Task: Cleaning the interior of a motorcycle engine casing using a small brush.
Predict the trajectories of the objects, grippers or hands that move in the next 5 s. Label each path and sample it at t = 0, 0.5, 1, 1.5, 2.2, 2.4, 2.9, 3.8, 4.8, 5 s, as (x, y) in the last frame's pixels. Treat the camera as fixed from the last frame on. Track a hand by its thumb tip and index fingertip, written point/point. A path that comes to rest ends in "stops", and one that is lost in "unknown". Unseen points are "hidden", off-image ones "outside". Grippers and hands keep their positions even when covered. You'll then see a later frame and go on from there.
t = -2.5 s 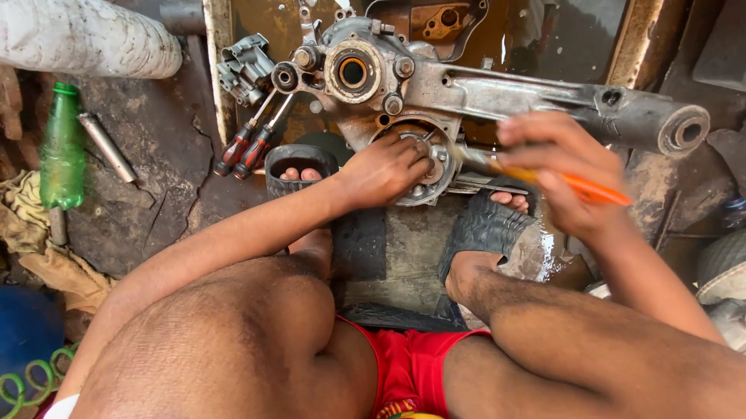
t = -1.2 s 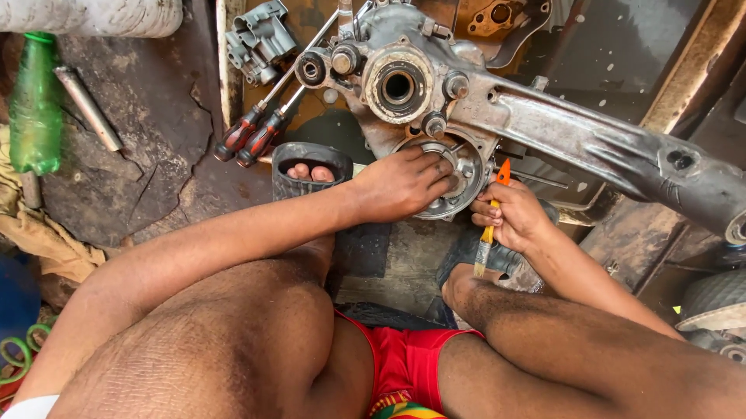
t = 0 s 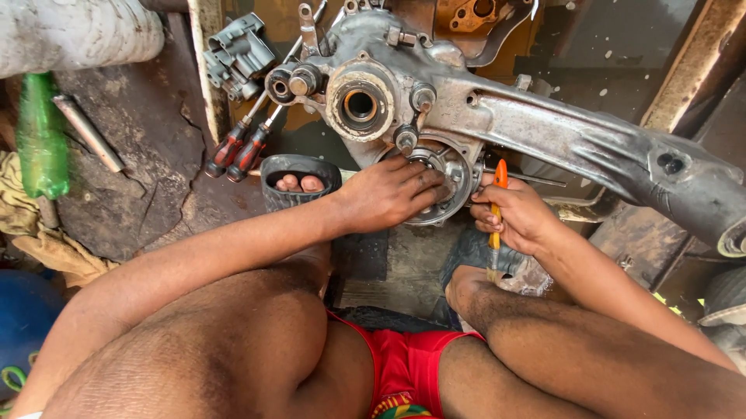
small brush with orange and yellow handle: (498, 216) (517, 243) (628, 288) hidden hidden hidden hidden hidden hidden hidden
silver motorcycle engine casing with long arm: (469, 114) (465, 117) (464, 112) (465, 80) (472, 115) (469, 118) (468, 118) stops
left hand: (435, 203)/(442, 192) (443, 196)/(444, 190) (417, 208)/(439, 180) (424, 204)/(442, 179) (436, 192)/(436, 191) (433, 191)/(435, 189) (436, 190)/(436, 186) (437, 192)/(437, 194) (429, 187)/(435, 183) (429, 189)/(434, 183)
right hand: (477, 203)/(476, 196) (495, 221)/(481, 201) (593, 258)/(580, 235) (506, 283)/(487, 278) (508, 329)/(492, 310) (506, 342)/(481, 313) (507, 341)/(479, 315) (503, 342)/(479, 315) (511, 340)/(477, 313) (514, 338)/(481, 314)

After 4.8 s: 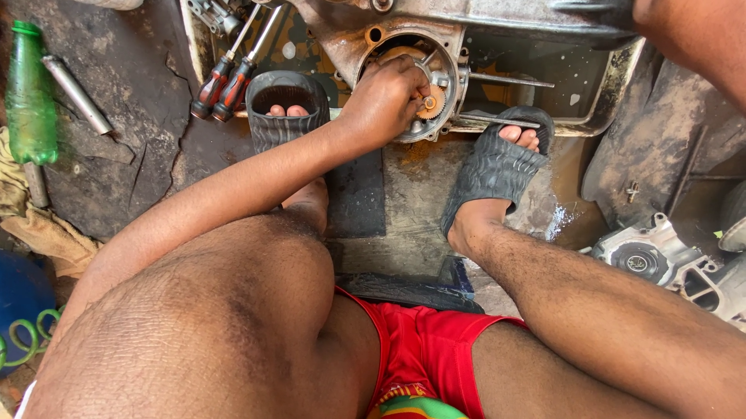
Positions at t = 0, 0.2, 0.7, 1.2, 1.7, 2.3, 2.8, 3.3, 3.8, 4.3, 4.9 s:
left hand: (418, 100)/(422, 92) (418, 100)/(422, 91) (421, 106)/(430, 87) (432, 94)/(432, 84) (435, 91)/(437, 79) (429, 108)/(424, 85) (426, 99)/(422, 91) (431, 100)/(423, 96) (430, 102)/(424, 98) (427, 106)/(423, 94) (426, 100)/(425, 96)
right hand: (522, 257)/(484, 247) (525, 253)/(488, 247) (523, 258)/(485, 245) (516, 263)/(491, 248) (525, 256)/(486, 245) (516, 261)/(480, 244) (523, 257)/(490, 245) (520, 261)/(494, 248) (513, 267)/(491, 249) (514, 264)/(492, 250) (501, 270)/(490, 254)

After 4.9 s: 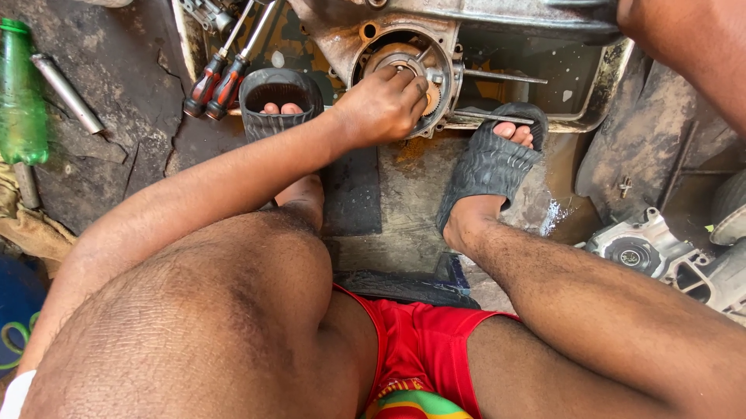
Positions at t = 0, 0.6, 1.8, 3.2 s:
silver motorcycle engine casing with long arm: (439, 17) (439, 15) outside (448, 2)
left hand: (417, 100)/(417, 96) (421, 103)/(415, 92) (389, 121)/(386, 109) (395, 150)/(410, 104)
right hand: (494, 268)/(484, 252) (510, 258)/(480, 245) (422, 101)/(417, 95) (428, 92)/(418, 93)

